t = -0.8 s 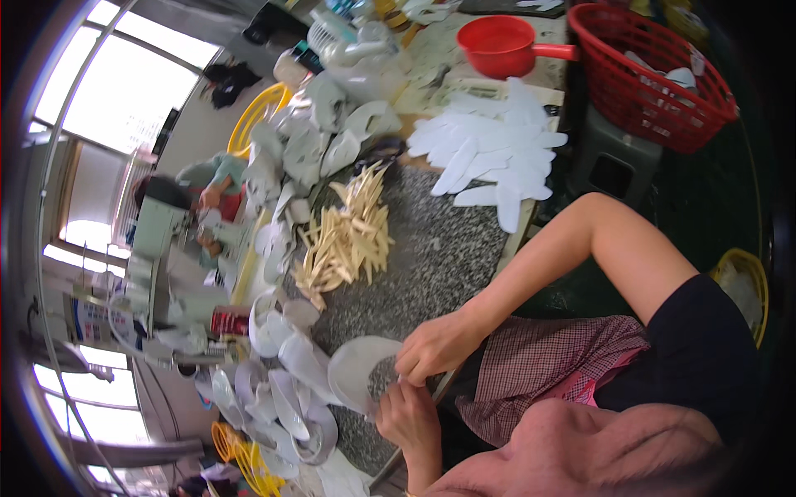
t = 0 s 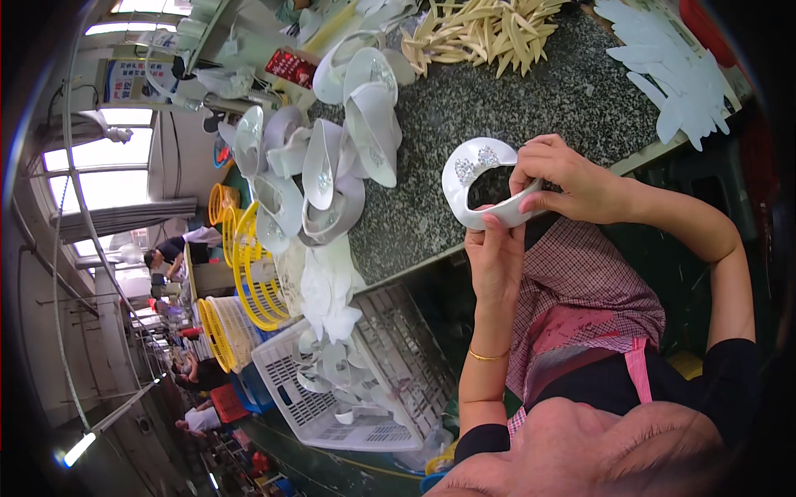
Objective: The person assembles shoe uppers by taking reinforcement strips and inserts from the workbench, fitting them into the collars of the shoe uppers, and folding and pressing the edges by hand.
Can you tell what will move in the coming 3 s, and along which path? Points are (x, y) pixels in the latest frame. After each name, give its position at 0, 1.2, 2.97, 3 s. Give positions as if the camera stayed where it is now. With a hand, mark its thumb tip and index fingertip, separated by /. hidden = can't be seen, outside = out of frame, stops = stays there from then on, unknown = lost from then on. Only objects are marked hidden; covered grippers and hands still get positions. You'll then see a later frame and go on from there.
white shoe upper with rhinestone bow: (485, 183) (531, 219) (496, 164) (496, 164)
left hand: (485, 218)/(488, 194) (479, 266)/(477, 256) (532, 210)/(536, 194) (532, 209)/(535, 194)
right hand: (523, 211)/(526, 193) (560, 227)/(542, 223) (546, 170)/(535, 160) (549, 170)/(536, 159)

